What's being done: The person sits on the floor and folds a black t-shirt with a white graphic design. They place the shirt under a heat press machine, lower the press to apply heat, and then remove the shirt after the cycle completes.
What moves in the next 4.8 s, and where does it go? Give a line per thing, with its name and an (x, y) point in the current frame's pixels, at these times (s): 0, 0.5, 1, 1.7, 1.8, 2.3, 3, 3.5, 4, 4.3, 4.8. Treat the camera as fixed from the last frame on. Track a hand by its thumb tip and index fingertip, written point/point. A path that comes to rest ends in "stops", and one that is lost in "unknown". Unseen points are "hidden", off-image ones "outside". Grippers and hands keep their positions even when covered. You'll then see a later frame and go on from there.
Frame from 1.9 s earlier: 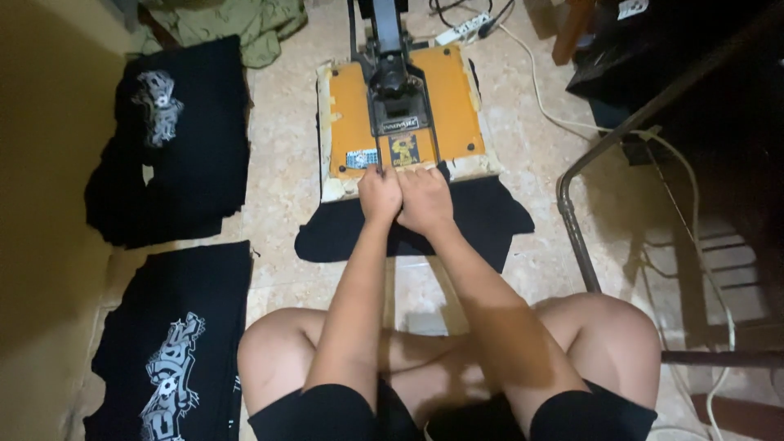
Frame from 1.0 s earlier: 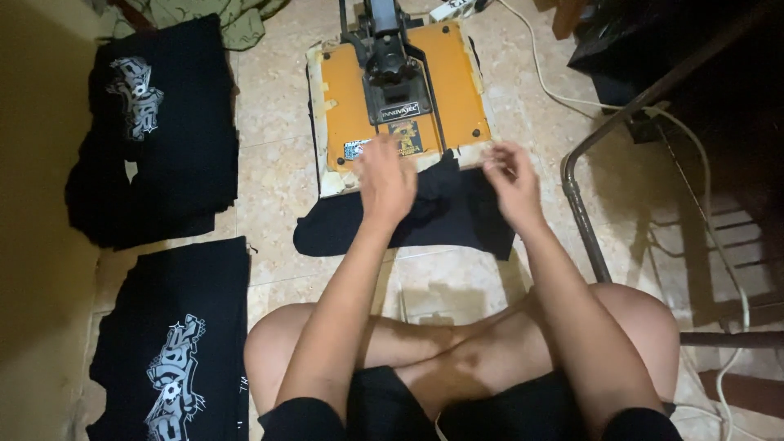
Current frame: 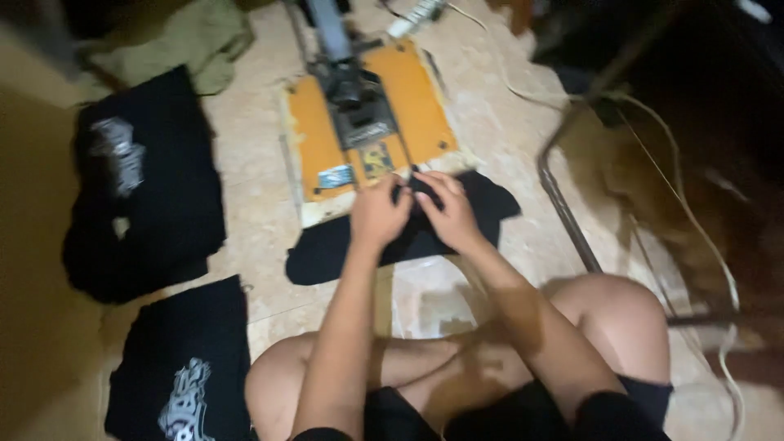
heat press with orange lid: (365, 123) (348, 123) (353, 123) (349, 124) (348, 124) (352, 121) (360, 127) stops
left hand: (406, 189)/(403, 184) (399, 208)/(391, 197) (407, 223)/(391, 202) (393, 221)/(387, 211) (390, 223)/(385, 209) (347, 181)/(355, 185) (355, 166)/(363, 178) (355, 168)/(361, 176) (356, 167)/(362, 176) (360, 167)/(362, 176) (362, 166)/(362, 176)
right hand: (420, 194)/(415, 175) (392, 225)/(361, 175) (401, 235)/(366, 180) (391, 216)/(360, 168) (391, 215)/(361, 166) (385, 224)/(378, 184) (372, 223)/(386, 210) (376, 216)/(385, 212) stops

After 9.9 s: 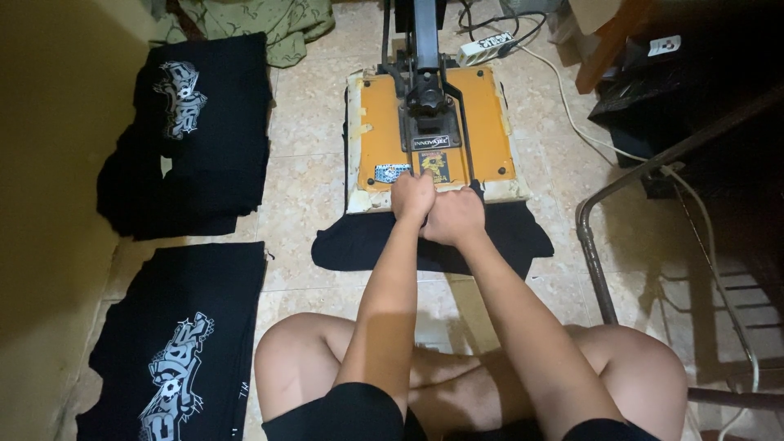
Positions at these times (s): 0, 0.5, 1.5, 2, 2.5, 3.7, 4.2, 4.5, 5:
black t-shirt: (434, 250) (434, 250) (434, 250) (434, 250) (434, 250) (434, 250) (446, 269) (429, 252) (423, 247)
left hand: (430, 172)/(420, 181) (432, 173)/(419, 181) (429, 172)/(417, 180) (421, 168)/(418, 179) (415, 169)/(421, 178) (375, 257)/(358, 264) (375, 230)/(379, 233) (371, 229)/(362, 254) (356, 234)/(352, 248)
right hand: (429, 221)/(435, 216) (430, 221)/(436, 215) (429, 220)/(436, 215) (428, 219)/(436, 213) (428, 219)/(435, 210) (420, 240)/(432, 213) (417, 238)/(432, 210) (411, 235)/(427, 207) (412, 231)/(425, 207)

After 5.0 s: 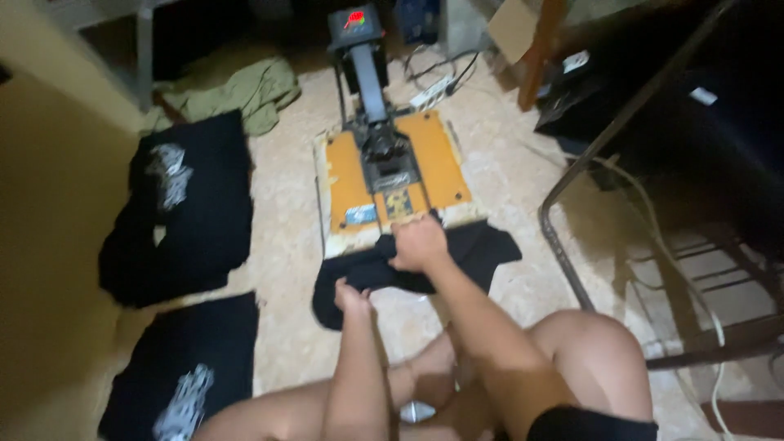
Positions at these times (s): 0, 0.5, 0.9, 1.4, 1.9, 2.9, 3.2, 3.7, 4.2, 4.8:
heat press with orange lid: (391, 172) (390, 173) (392, 173) (394, 178) (395, 171) (391, 187) (389, 165) (395, 166) (378, 103) (369, 89)
black t-shirt: (398, 272) (401, 288) (415, 284) (404, 263) stops
left hand: (343, 272)/(342, 287) (342, 284)/(331, 305) (356, 259)/(343, 271) (390, 215)/(389, 232) (377, 194)/(394, 221) (401, 214)/(392, 206) (379, 167)/(385, 185) (361, 41)/(369, 73) outside outside
right hand: (390, 260)/(398, 236) (393, 264)/(399, 235) (394, 265)/(401, 237) (399, 262)/(404, 248) (394, 253)/(408, 253) (390, 256)/(386, 245) (380, 223)/(395, 208) (367, 117)/(382, 112) outside outside

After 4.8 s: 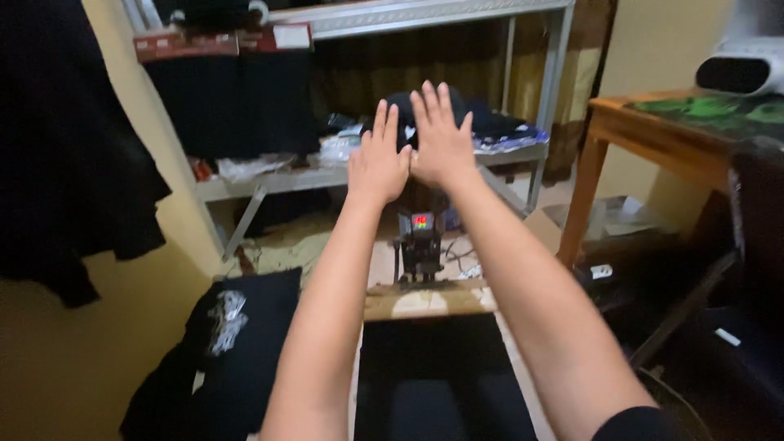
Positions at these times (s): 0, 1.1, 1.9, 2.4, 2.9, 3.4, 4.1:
black t-shirt: (439, 386) (439, 386) (455, 401) (466, 423) outside outside outside
left hand: (408, 149)/(392, 109) outside/(411, 419) outside (348, 439)/(333, 412) outside outside outside
right hand: (410, 150)/(415, 95) outside/(472, 412) outside outside/(571, 407) outside outside outside

